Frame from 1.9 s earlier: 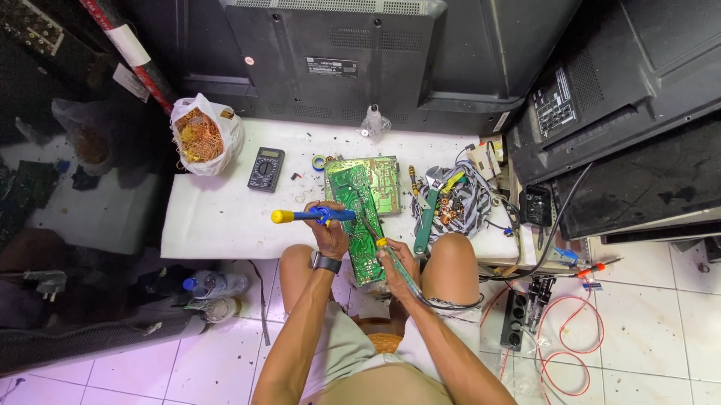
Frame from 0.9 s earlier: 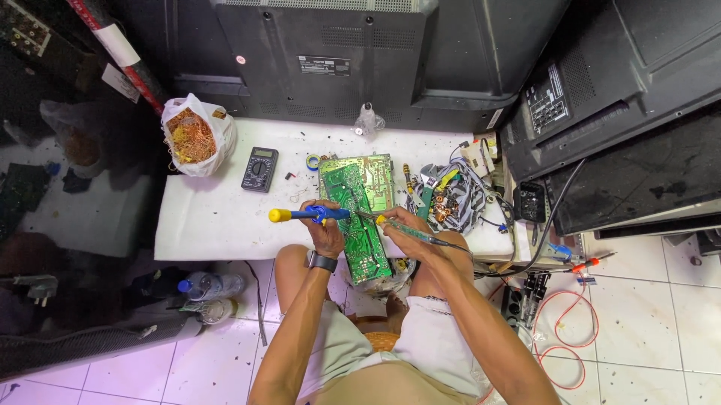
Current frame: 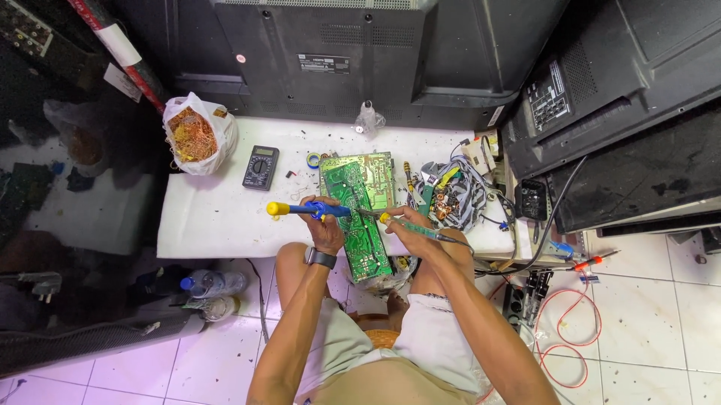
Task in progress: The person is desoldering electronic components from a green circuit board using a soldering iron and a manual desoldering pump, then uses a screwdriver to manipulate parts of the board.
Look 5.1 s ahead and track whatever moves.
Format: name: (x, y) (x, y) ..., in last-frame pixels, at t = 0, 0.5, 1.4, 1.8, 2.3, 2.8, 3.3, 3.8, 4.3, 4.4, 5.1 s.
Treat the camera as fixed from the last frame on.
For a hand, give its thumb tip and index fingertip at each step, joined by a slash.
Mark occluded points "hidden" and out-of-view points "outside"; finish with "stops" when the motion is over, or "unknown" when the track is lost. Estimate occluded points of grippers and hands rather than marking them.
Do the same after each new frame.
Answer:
blue and yellow desoldering pump: (310, 209) (311, 211) (315, 201) (352, 205) (280, 195) (305, 179) (315, 185) (315, 183) (295, 171) (293, 174) (300, 178)
soldering iron with green handle: (399, 223) (392, 230) (392, 235) (398, 236) (427, 248) stops
left hand: (332, 217)/(316, 197) (333, 218)/(317, 198) (334, 211)/(319, 191) (365, 217)/(353, 193) (296, 187)/(266, 193) (318, 199)/(291, 179) (362, 221)/(332, 197) (324, 205)/(307, 198) (300, 192)/(288, 185) (298, 195)/(285, 186) (391, 236)/(338, 211)
right hand: (387, 220)/(385, 211) (386, 235)/(384, 219) (386, 237)/(385, 224) (394, 240)/(394, 225) (420, 250)/(426, 233) stops

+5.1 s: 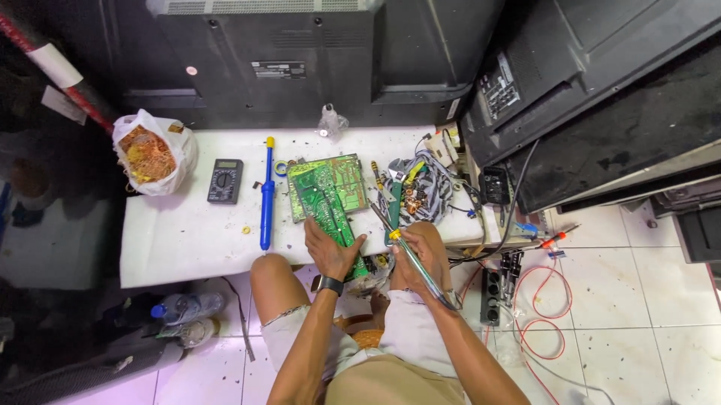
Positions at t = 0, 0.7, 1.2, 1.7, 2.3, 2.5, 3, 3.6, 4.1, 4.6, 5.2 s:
soldering iron with green handle: (403, 244) (408, 244) (416, 142) (336, 194) (332, 189) (333, 195) stops
long green and brown circuit board: (328, 223) (302, 233) (246, 262) (242, 267) (250, 262) (250, 260) (240, 262) (248, 262) (241, 259) (231, 261) (224, 261)
yellow and black screwdriver: (379, 180) (379, 180) (379, 180) (379, 180) (379, 180) (379, 180) (379, 166) (373, 236) (303, 292) (302, 307) (306, 297)
left hand: (363, 238)/(308, 218) (301, 246)/(310, 218) (230, 288)/(246, 233) (231, 291)/(255, 238) (237, 285)/(259, 234) (217, 275)/(249, 233) (208, 280)/(244, 229) (218, 272)/(248, 226) (207, 272)/(250, 225) (215, 277)/(230, 231) (188, 271)/(218, 231)
right hand: (394, 248)/(400, 230) (397, 241)/(404, 227) (424, 135)/(417, 144) (333, 187)/(333, 189) (334, 182)/(329, 183) (368, 168)/(380, 167) (376, 176)/(381, 168) (362, 242)/(369, 237) (316, 302)/(310, 302) (317, 321)/(304, 316) (327, 316)/(313, 295)

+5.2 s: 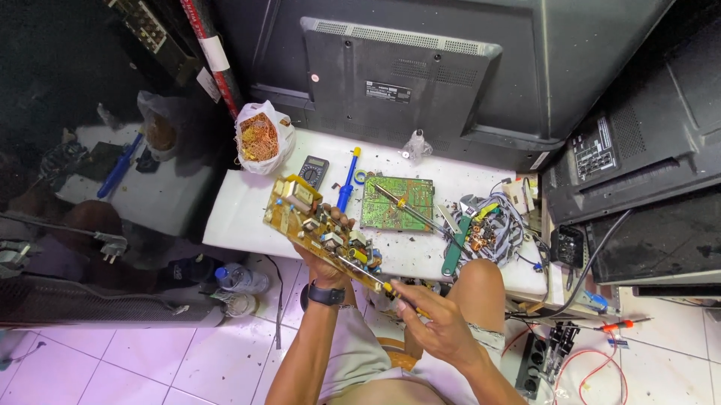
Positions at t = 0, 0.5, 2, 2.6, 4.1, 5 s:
long green and brown circuit board: (324, 233) (324, 235) (304, 251) (317, 254) (312, 247) (347, 236)
yellow and black screwdriver: (385, 286) (400, 286) (384, 293) (400, 290) (390, 287) (415, 257)
left hand: (292, 233)/(322, 207) (304, 226)/(326, 215) (298, 244)/(302, 228) (305, 244)/(313, 224) (304, 233)/(314, 222) (301, 218)/(334, 218)
right hand: (401, 308)/(393, 285) (418, 306)/(409, 285) (393, 318)/(392, 298) (417, 311)/(406, 293) (395, 309)/(386, 286) (417, 283)/(409, 266)

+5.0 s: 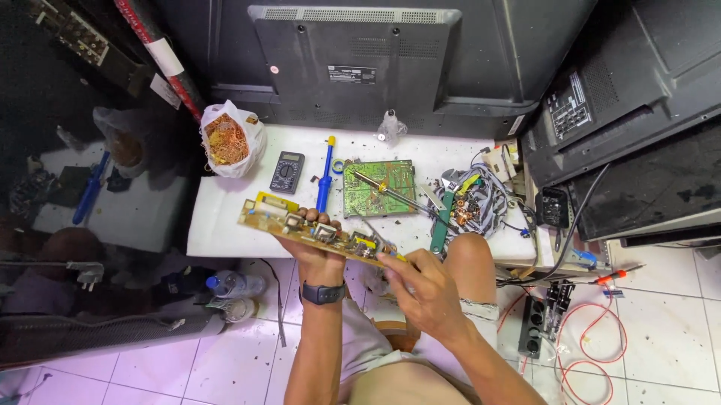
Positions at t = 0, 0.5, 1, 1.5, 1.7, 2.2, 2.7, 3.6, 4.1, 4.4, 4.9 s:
long green and brown circuit board: (319, 233) (341, 233) (349, 242) (352, 252) (351, 254) (348, 254) (362, 257) (368, 264) (362, 263) (353, 261) (350, 231)
yellow and black screwdriver: (385, 246) (402, 242) (400, 238) (398, 245) (396, 244) (396, 243) (393, 221) (396, 224) (452, 191) (453, 184) hidden
left hand: (271, 220)/(305, 216) (295, 231)/(316, 219) (306, 226)/(340, 210) (302, 227)/(340, 212) (299, 237)/(332, 221) (298, 230)/(331, 212) (318, 228)/(362, 218) (321, 222)/(370, 215) (308, 224)/(347, 217) (299, 245)/(320, 241) (300, 209)/(325, 208)
right hand: (393, 271)/(382, 256) (390, 248)/(387, 238) (391, 249)/(386, 240) (390, 261)/(386, 249) (386, 262)/(384, 249) (380, 266)/(384, 246) (371, 250)/(382, 222) (379, 252)/(385, 223) (446, 204)/(444, 191) (454, 201)/(453, 190) (405, 200)/(405, 191)

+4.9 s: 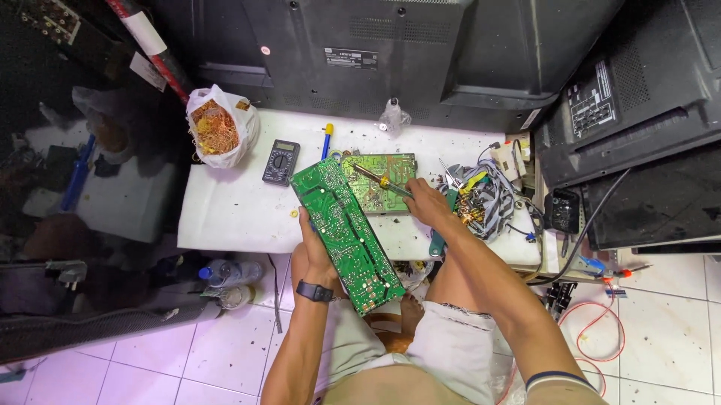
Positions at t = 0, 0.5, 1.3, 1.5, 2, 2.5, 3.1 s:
blue and yellow desoldering pump: (326, 147) (326, 147) (326, 147) (326, 147) (326, 147) (326, 147) (317, 176)
soldering iron with green handle: (394, 189) (498, 196) (390, 263) (389, 265) (383, 266) stops
long green and brown circuit board: (346, 235) (359, 228) (365, 225) (361, 225) stops
left hand: (293, 210)/(321, 206) (330, 198)/(340, 216) (360, 214)/(339, 203) (355, 217)/(336, 206) (331, 216)/(322, 205) (337, 228)/(330, 216) (323, 208)/(307, 201)
right hand: (407, 200)/(407, 190) (507, 215)/(510, 200) (394, 281)/(397, 265) (396, 283)/(398, 266) (393, 284)/(393, 265) (390, 279)/(390, 263) (392, 278)/(391, 264)

